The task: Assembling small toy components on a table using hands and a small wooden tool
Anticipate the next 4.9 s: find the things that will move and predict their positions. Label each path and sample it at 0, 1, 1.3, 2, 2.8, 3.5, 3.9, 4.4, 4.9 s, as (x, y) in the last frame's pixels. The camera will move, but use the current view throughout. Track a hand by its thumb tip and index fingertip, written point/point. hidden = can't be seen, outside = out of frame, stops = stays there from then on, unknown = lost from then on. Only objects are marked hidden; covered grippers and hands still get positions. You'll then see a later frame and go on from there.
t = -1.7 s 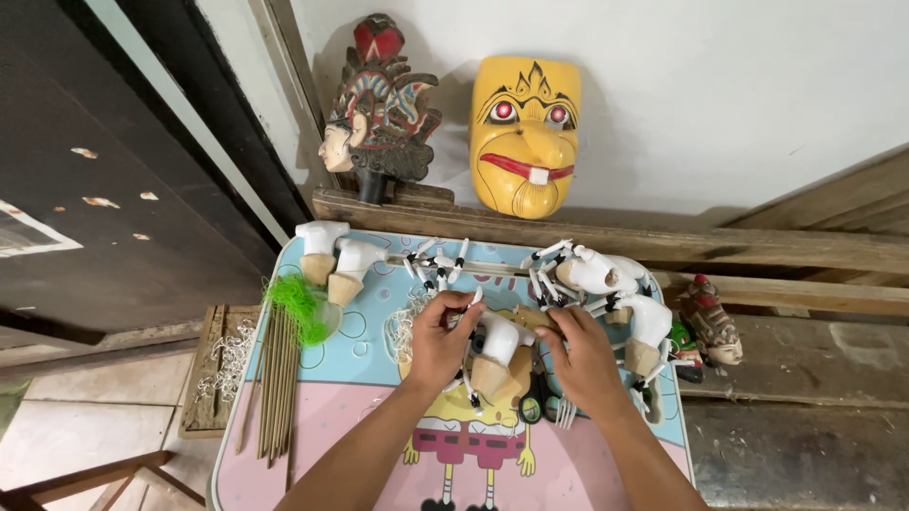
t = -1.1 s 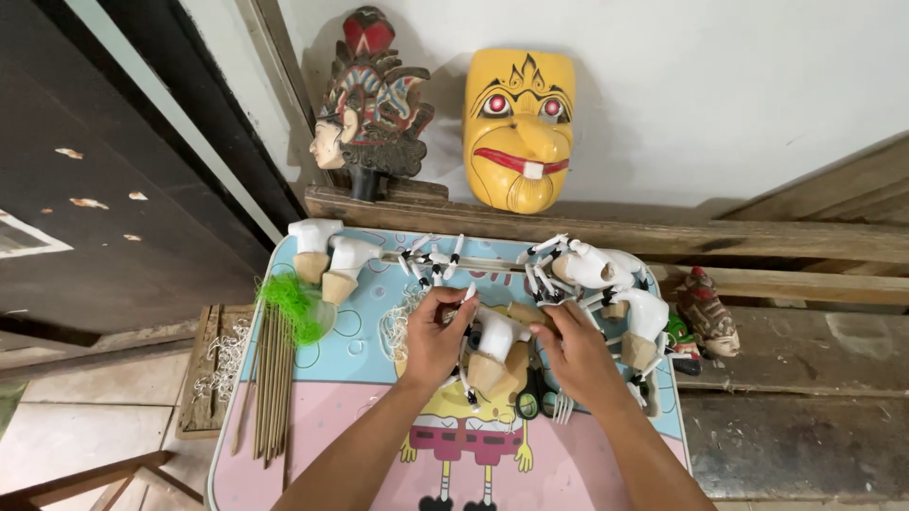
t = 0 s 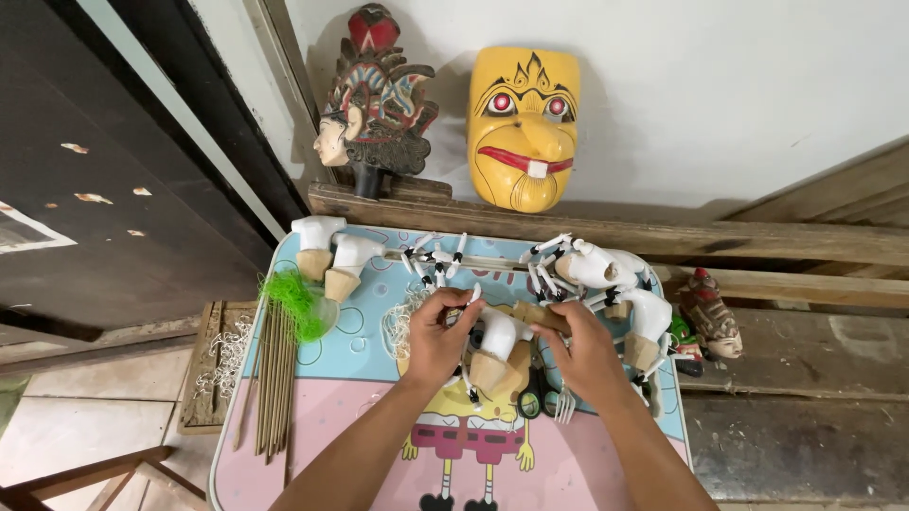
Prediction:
left hand: (482, 304)/(470, 303) (480, 301)/(471, 299) (479, 303)/(469, 301) (480, 302)/(482, 288) (486, 310)/(484, 292) (492, 316)/(490, 298) stops
right hand: (536, 328)/(549, 310) (535, 331)/(546, 302) (542, 332)/(547, 312) (538, 334)/(537, 303) (533, 337)/(537, 310) (536, 333)/(541, 315) (537, 329)/(538, 317) (532, 330)/(536, 314) (528, 329)/(529, 309)

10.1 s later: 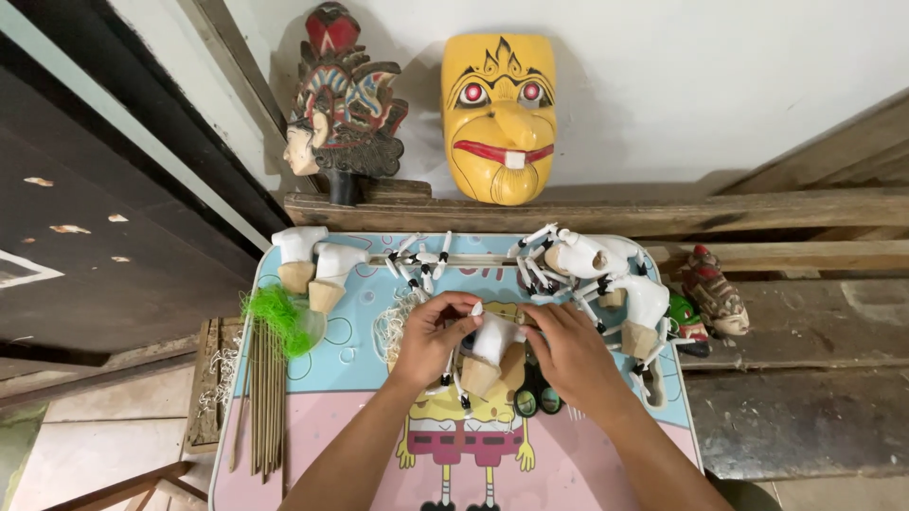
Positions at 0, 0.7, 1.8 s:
small wooden-handled tool: (528, 321) (530, 322) (570, 339)
right hand: (522, 330)/(522, 312) (523, 329)/(523, 316) (557, 348)/(567, 330)

